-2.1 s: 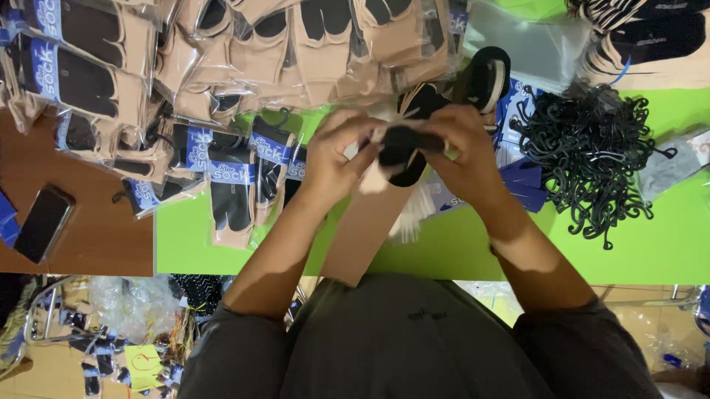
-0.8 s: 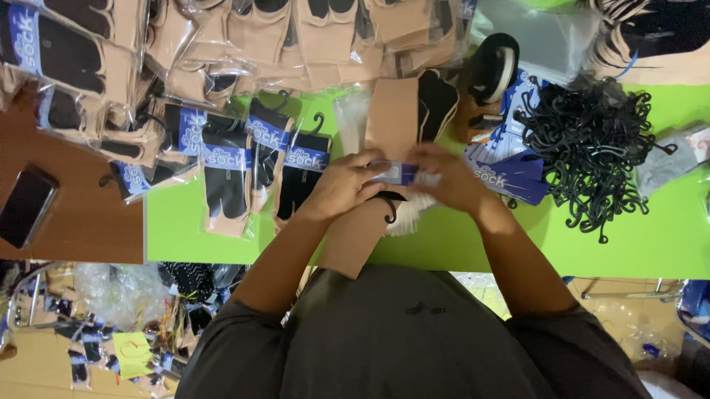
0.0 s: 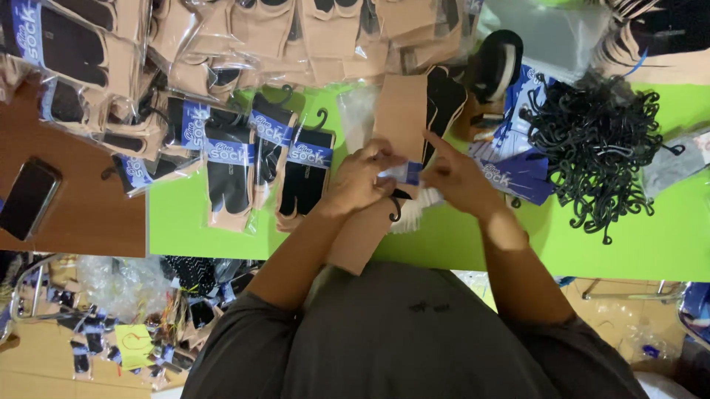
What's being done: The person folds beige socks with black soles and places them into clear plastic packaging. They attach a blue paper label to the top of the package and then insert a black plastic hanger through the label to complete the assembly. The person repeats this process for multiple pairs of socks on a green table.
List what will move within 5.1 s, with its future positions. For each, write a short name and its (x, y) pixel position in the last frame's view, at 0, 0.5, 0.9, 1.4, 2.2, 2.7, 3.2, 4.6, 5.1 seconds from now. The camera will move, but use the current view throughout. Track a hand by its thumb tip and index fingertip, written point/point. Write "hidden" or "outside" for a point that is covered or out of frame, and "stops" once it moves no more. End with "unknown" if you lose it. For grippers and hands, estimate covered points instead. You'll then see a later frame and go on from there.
beige sock pair with black soles: (399, 135) (381, 132) (304, 168) (320, 155) stops
beige sock pair with black soles: (364, 231) (364, 231) (387, 174) (393, 172) (380, 185) (385, 193) (379, 193) stops
blue paper sock label: (403, 173) (376, 153) (312, 140) (325, 129) stops
black plastic hanger: (395, 209) (397, 190) (369, 145) (338, 94) stops
tangled bunch of black hangers: (593, 147) (593, 147) (593, 147) (593, 147) (593, 147) (597, 138) (597, 132) (608, 130) (604, 144)
left hand: (392, 183)/(399, 162) (352, 136)/(383, 133) (292, 169)/(290, 146) (321, 155)/(310, 131) (369, 140)/(379, 105) (385, 162)/(382, 134) (379, 141)/(372, 130) (380, 141)/(380, 129) (359, 140)/(359, 130)
right hand: (424, 175)/(423, 134) (419, 167)/(406, 158) (443, 85)/(438, 66) (445, 93)/(447, 81) (362, 238)/(349, 223) (535, 157)/(546, 145) (622, 118)/(626, 123) (617, 139)/(610, 140) (513, 100)/(527, 106)

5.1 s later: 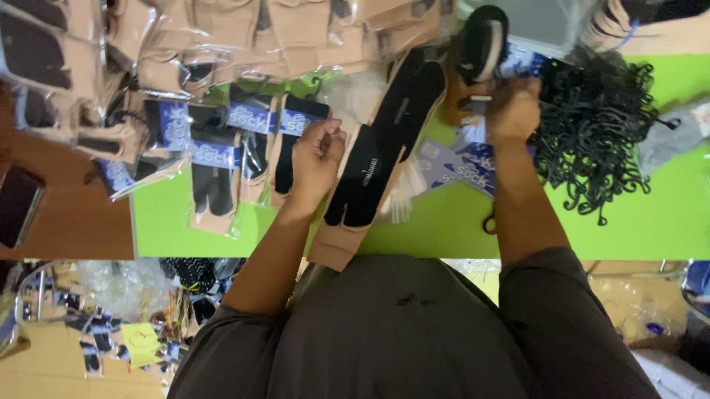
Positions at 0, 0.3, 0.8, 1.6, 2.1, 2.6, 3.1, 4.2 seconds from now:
beige sock pair with black soles: (362, 184) (359, 182) (371, 184) (375, 186) (379, 185) (380, 194) (379, 195) (370, 174)
black plastic hanger: hidden (517, 82) (431, 138) (405, 139) (420, 138) (394, 149) (409, 147) (394, 108)
left hand: (340, 134)/(338, 124) (321, 138)/(323, 126) (390, 144)/(373, 124) (389, 150)/(386, 143) (386, 151)/(382, 138) (396, 164)/(391, 154) (397, 167)/(397, 154) (362, 138)/(357, 120)
right hand: (500, 84)/(515, 89) (529, 79)/(523, 78) (433, 131)/(430, 138) (413, 137)/(406, 141) (426, 146)/(430, 111) (400, 152)/(393, 149) (413, 144)/(416, 148) (449, 172)/(457, 155)

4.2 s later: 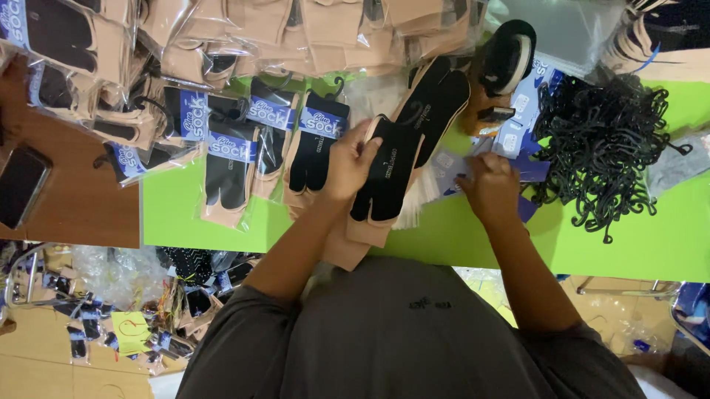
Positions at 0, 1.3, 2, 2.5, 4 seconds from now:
beige sock pair with black soles: (384, 177) (385, 182) (398, 143) stops
blue paper sock label: (466, 172) (401, 154) (392, 175) (393, 169) (397, 178)
black plastic hanger: (415, 113) (418, 114) (395, 215) stops
left hand: (380, 141)/(377, 122) (385, 151)/(378, 145) (385, 186)/(391, 164) (374, 184)/(377, 159) (390, 186)/(396, 169)
right hand: (461, 181)/(470, 164) (410, 161)/(427, 143) (422, 185)/(411, 182) (397, 179)/(401, 152) (415, 175)/(413, 134)

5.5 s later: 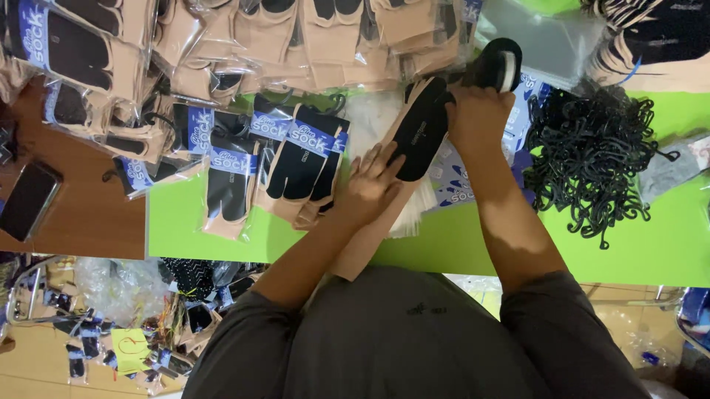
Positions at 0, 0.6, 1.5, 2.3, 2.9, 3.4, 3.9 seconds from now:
beige sock pair with black soles: (399, 183) (396, 173) (381, 204) (381, 203) (389, 211) stops
black plastic hanger: hidden hidden hidden (576, 231) (518, 201) (442, 162) (422, 170)
left hand: (400, 184)/(404, 157) (394, 138)/(391, 122) (405, 181)/(412, 152) (387, 168)/(383, 144) (405, 173)/(398, 158) (422, 185)/(407, 176) (422, 185)/(411, 169)
right hand: (451, 98)/(457, 100) (460, 100)/(455, 90) (369, 250)/(367, 243) (581, 227)/(589, 232) (448, 254)/(440, 251) (447, 166)/(448, 167) (427, 167)/(418, 167)

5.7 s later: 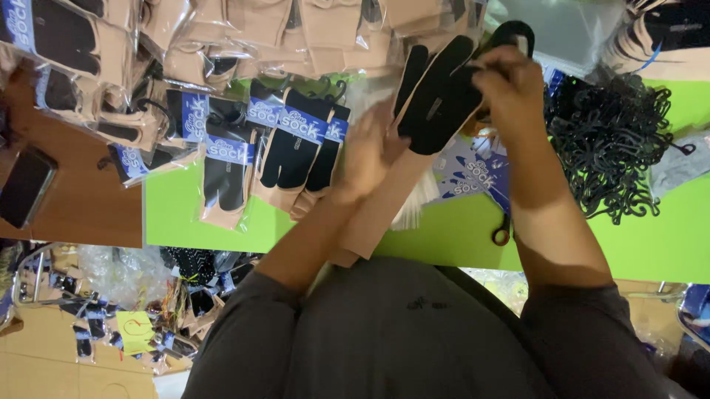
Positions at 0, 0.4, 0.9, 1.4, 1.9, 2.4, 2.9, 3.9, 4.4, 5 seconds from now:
beige sock pair with black soles: (410, 157) (394, 182) (388, 190) (395, 199) (395, 200) (395, 185) (394, 179) (391, 185) (389, 187) (405, 120)
blue paper sock label: hidden hidden hidden hidden hidden hidden (475, 172) (408, 159) (406, 162) (411, 174)
black plastic hanger: hidden hidden (451, 130) (415, 149) (422, 145) (422, 123) (426, 116) hidden hidden (386, 192)
left hand: (400, 143)/(393, 110) (387, 131)/(399, 125) (410, 143)/(391, 143) (423, 170)/(406, 175) (425, 172)/(419, 163) (408, 151)/(399, 143) (388, 175)/(374, 134) (384, 152)/(380, 141) (389, 154)/(379, 142) (370, 151)/(382, 125)
right hand: (477, 80)/(478, 73) (389, 231)/(390, 225) (460, 132)/(454, 143) (423, 151)/(414, 147) (435, 148)/(423, 150) (447, 138)/(455, 107) (467, 171)/(478, 157) (425, 169)/(433, 158) (417, 174)/(434, 153) (413, 171)/(397, 151)

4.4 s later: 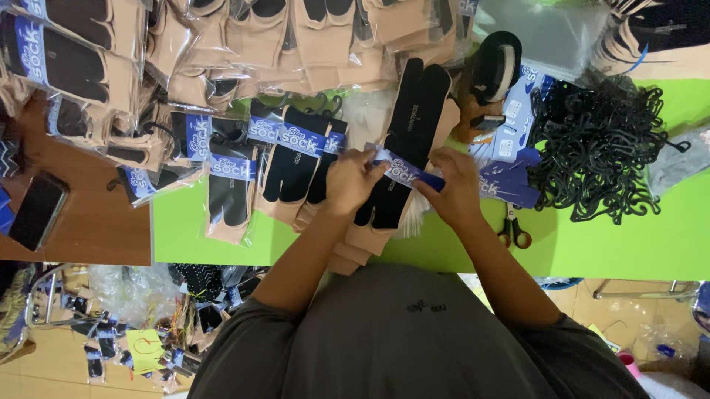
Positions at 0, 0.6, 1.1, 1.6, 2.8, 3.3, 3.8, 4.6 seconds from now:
beige sock pair with black soles: (388, 196) (399, 132) (392, 157) (395, 158) (389, 159) (390, 157) (392, 152) (289, 167)
blue paper sock label: (404, 172) (410, 183) (415, 193) (400, 193) (386, 190) (389, 188) (390, 186) (297, 140)
black plastic hanger: hidden (383, 202) (372, 222) (379, 225) (372, 227) (375, 226) (377, 225) hidden
left hand: (387, 164)/(377, 153) (367, 163)/(376, 138) (355, 186)/(346, 186) (369, 180)/(360, 168) (378, 198)/(383, 188) (382, 195)/(390, 178) (383, 195)/(389, 179) (285, 165)/(277, 147)
right hand: (415, 182)/(431, 162) (410, 180)/(393, 162) (440, 200)/(426, 193) (404, 186)/(397, 181) (425, 165)/(438, 140) (499, 128)/(498, 130) (395, 186)/(399, 154) (431, 79)/(439, 53)

